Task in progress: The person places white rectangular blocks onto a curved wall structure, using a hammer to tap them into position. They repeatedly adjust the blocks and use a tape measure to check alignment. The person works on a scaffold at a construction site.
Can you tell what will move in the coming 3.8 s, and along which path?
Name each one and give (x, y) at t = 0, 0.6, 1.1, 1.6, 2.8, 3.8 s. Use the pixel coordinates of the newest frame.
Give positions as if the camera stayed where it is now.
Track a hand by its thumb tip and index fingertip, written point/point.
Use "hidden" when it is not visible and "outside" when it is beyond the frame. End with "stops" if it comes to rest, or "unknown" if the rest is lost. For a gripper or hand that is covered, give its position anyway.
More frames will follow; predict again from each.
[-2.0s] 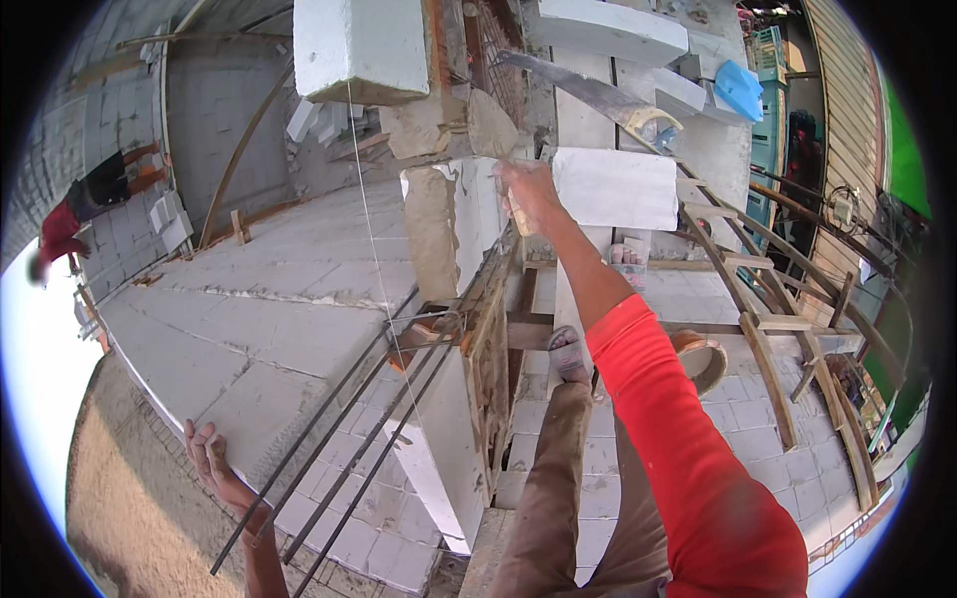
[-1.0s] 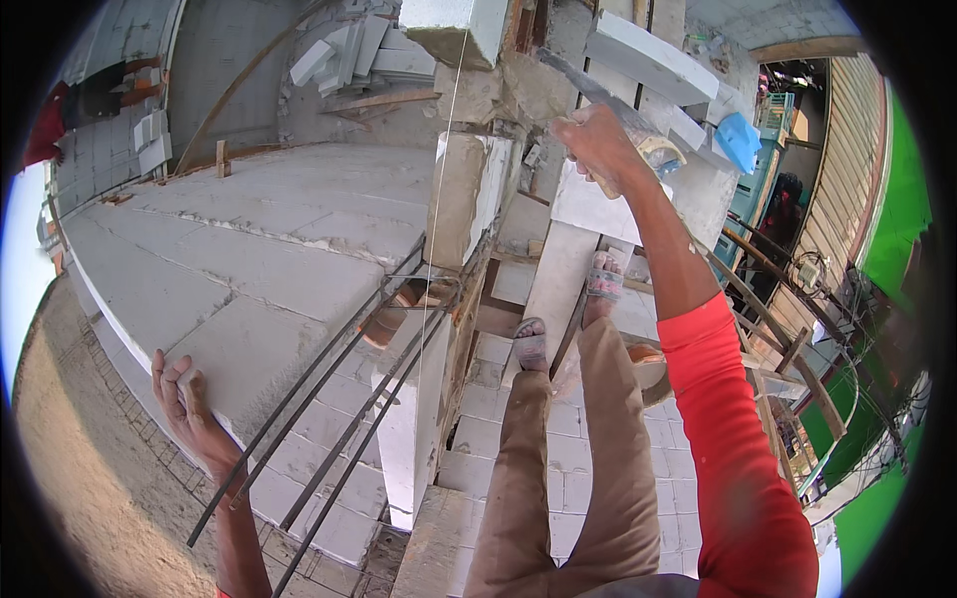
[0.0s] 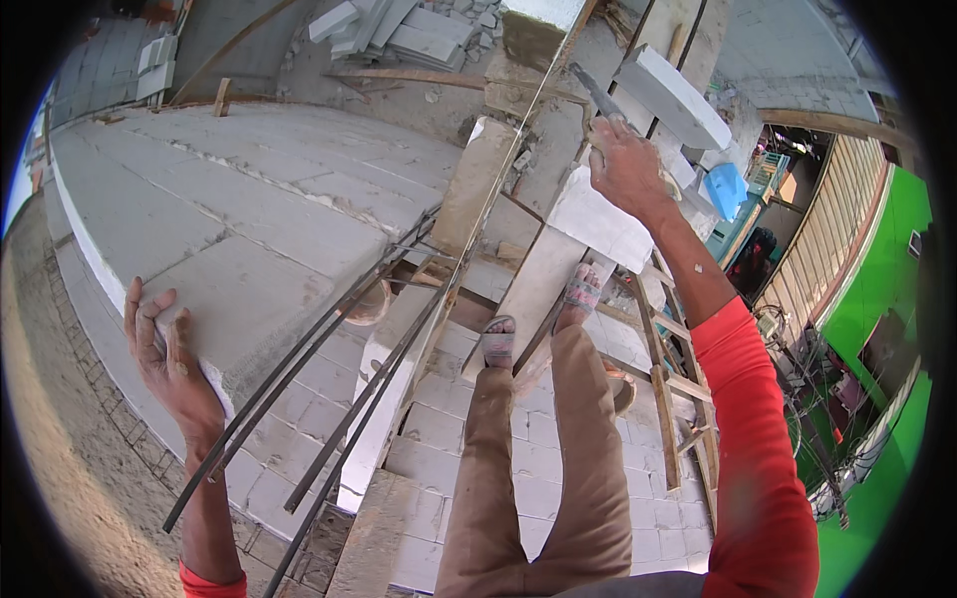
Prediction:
pointed trowel with wooden handle: (594, 138) (608, 157) (632, 142) (591, 81) (535, 235) (625, 435)
left hand: (175, 315)/(174, 295) (169, 321)/(168, 298) (174, 322)/(172, 298) (174, 318)/(172, 298) (170, 311)/(170, 289) (145, 303)/(129, 267)
right hand: (597, 154)/(598, 123) (621, 194)/(625, 167) (639, 179)/(643, 175) (612, 125)/(622, 123) (537, 276)/(546, 280) (604, 451)/(602, 454)

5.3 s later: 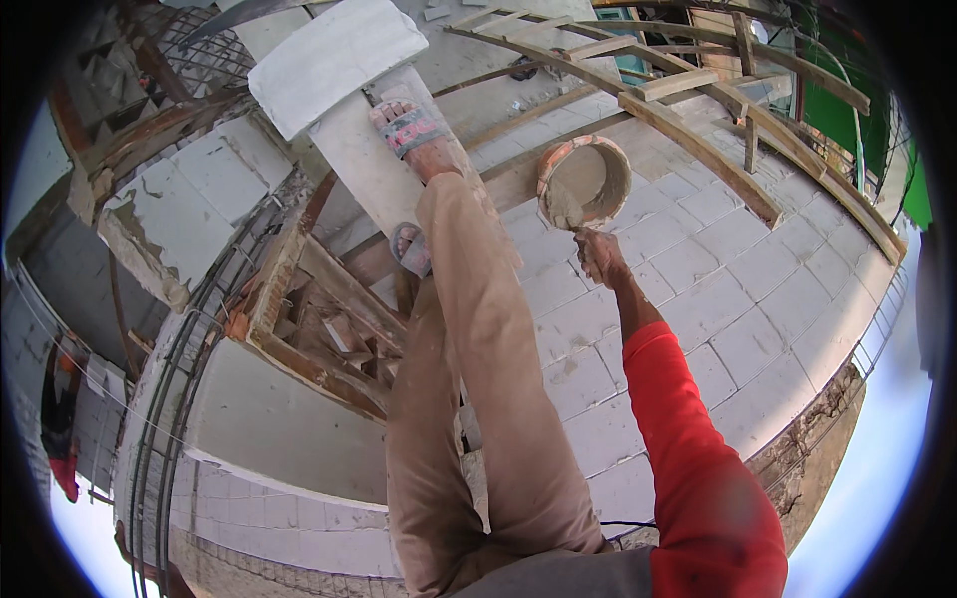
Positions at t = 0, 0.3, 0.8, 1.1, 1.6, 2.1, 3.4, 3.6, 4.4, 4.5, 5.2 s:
pointed trowel with wooden handle: (570, 218) (568, 213) (111, 194) hidden hidden (49, 143) (568, 145) (605, 205) (607, 253) (619, 259) (186, 161)
left hand: (127, 529)/(112, 515) (134, 526)/(123, 516) (135, 517)/(136, 510) (134, 516)/(131, 512) (137, 523)/(133, 517) (141, 528)/(135, 521) (154, 535)/(139, 524) (172, 540)/(144, 534) (118, 521)/(114, 514) (127, 528)/(125, 520) (133, 519)/(134, 513)
right hand: (580, 232)/(580, 244) (578, 255)/(575, 261) (141, 187)/(137, 142) unknown

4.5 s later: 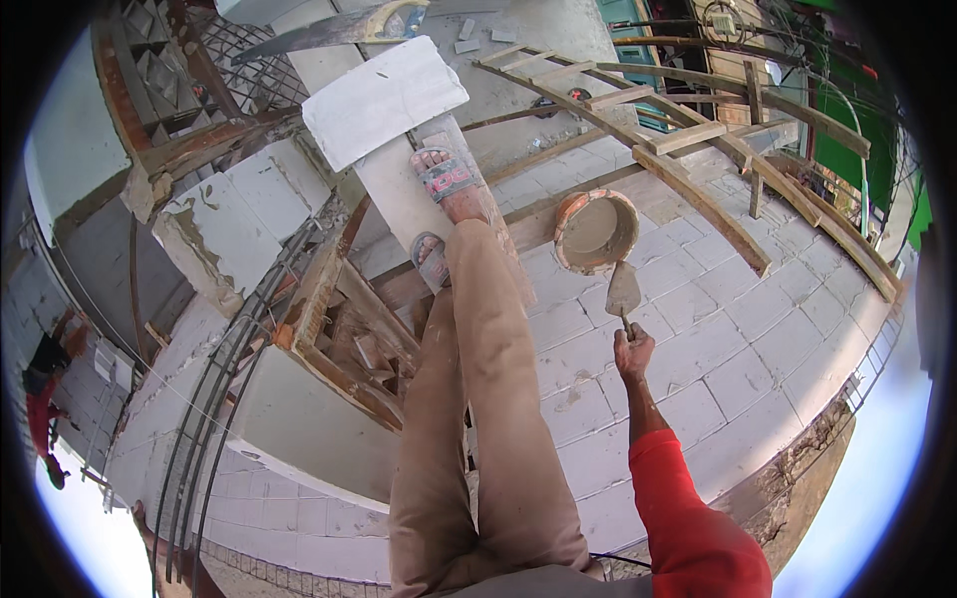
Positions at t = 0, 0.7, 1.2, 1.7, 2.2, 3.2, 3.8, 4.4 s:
pointed trowel with wooden handle: (624, 302) (270, 188) (87, 170) (125, 146) (82, 147) (201, 218) (124, 279) (175, 290)
left hand: (135, 506)/(133, 498) (149, 497)/(150, 492) (156, 503)/(150, 496) (155, 503)/(150, 497) (158, 506)/(151, 498) (155, 499)/(149, 494) stops
right hand: (620, 332)/(626, 344) (307, 187)/(301, 147) (73, 143)/(90, 124) (112, 123)/(128, 98) (68, 127)/(81, 106) (182, 180)/(193, 160) (108, 265)/(107, 258) (169, 271)/(170, 272)

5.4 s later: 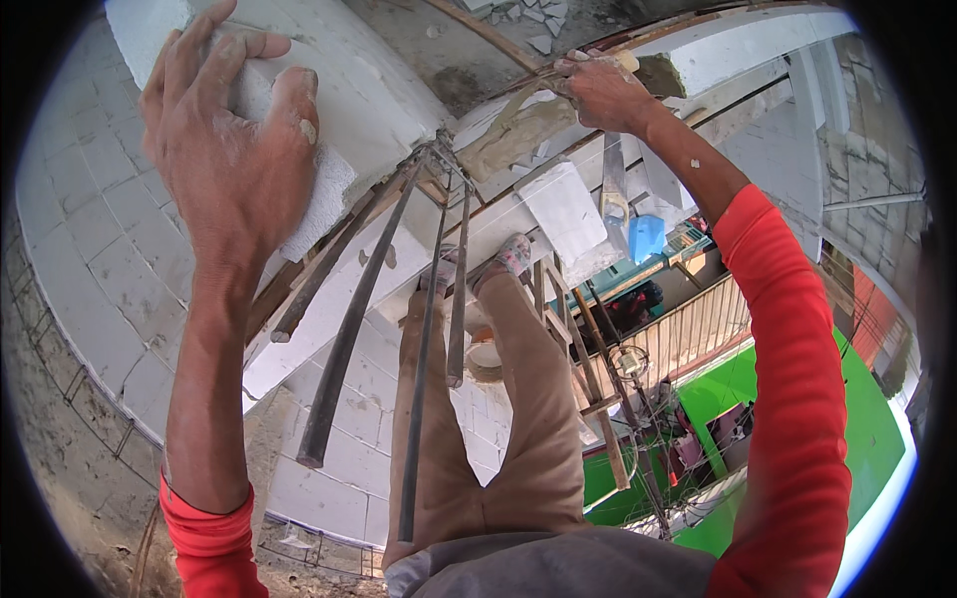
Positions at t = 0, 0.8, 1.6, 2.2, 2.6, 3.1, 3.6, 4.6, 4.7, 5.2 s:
pointed trowel with wooden handle: (541, 87) (572, 79) (606, 63) (602, 368) (493, 376) (485, 371) (526, 389) (538, 225) (531, 230) (523, 242)
left hand: (285, 78)/(276, 45) (284, 73)/(276, 41) (288, 66)/(282, 37) (217, 38)/(224, 32) unknown
right hand: (587, 100)/(580, 96) (610, 93)/(601, 85) (628, 81)/(632, 70) (572, 385)/(574, 381) (468, 380)/(465, 384) (457, 368)/(450, 372) (492, 396)/(487, 405) (501, 188)/(490, 196) (493, 193)/(482, 203) (478, 207)/(470, 217)

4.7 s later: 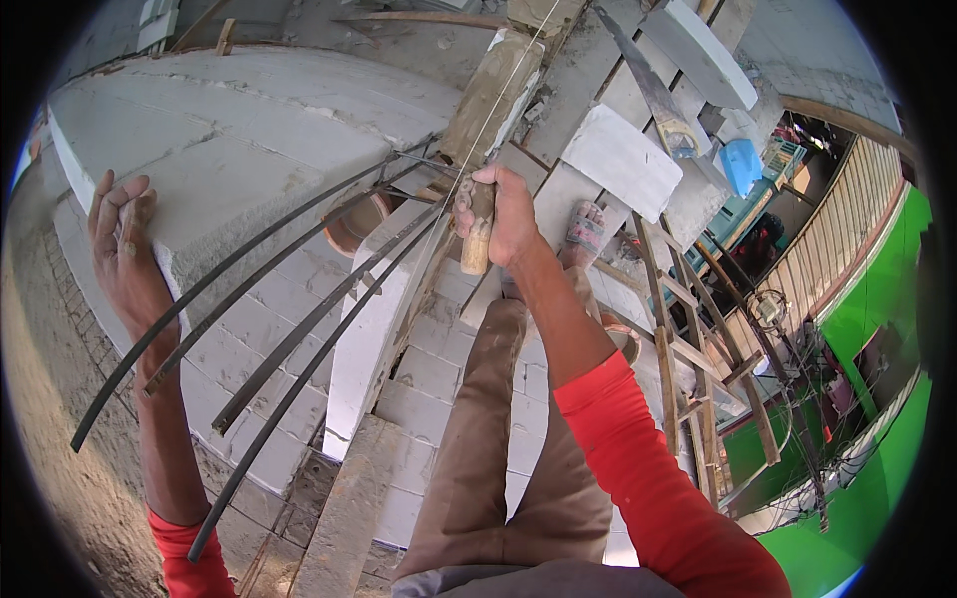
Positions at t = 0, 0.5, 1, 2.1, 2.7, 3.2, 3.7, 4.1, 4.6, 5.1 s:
pointed trowel with wooden handle: (483, 197) (481, 216) (507, 171) (514, 210) (655, 288) (608, 352) (643, 316) (643, 316) (643, 316) hidden
long white rectangular block: (703, 63) (703, 63) (703, 63) (703, 63) (703, 63) (703, 63) (703, 63) (690, 44) (683, 58) (796, 230)
left hand: (133, 200)/(145, 182) (134, 204)/(144, 185) (131, 206)/(144, 188) (137, 213)/(146, 194) (124, 209)/(126, 189) (100, 187)/(103, 171) (100, 233)/(108, 220) (106, 250)/(113, 233) (117, 253)/(123, 230) (175, 201)/(163, 185)
right hand: (480, 171)/(472, 187) (470, 194)/(466, 207) (486, 148)/(479, 163) (489, 192)/(484, 211) (622, 302)/(611, 313) (583, 369)/(587, 369) (662, 179)/(680, 172) (708, 72)/(724, 40) (719, 101)/(724, 71) (852, 285)/(840, 177)

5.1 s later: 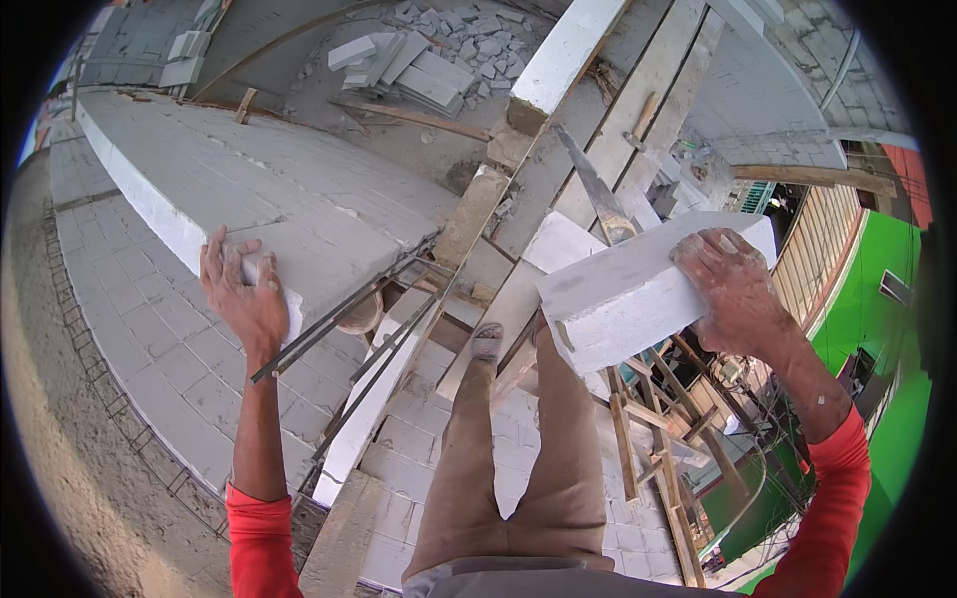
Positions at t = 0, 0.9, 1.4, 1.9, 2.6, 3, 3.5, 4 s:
long white rectangular block: (650, 292) (461, 175) (472, 189) (474, 188) (481, 184) stops
left hand: (266, 263)/(256, 248) (277, 245)/(264, 232) (269, 247)/(258, 234) stops
right hand: (707, 315)/(684, 253) (486, 180)/(401, 164) (492, 184)/(433, 178) (495, 190)/(448, 179) (491, 193)/(453, 182) (493, 195)/(460, 184) (497, 200)/(449, 182) (502, 206)/(457, 175)

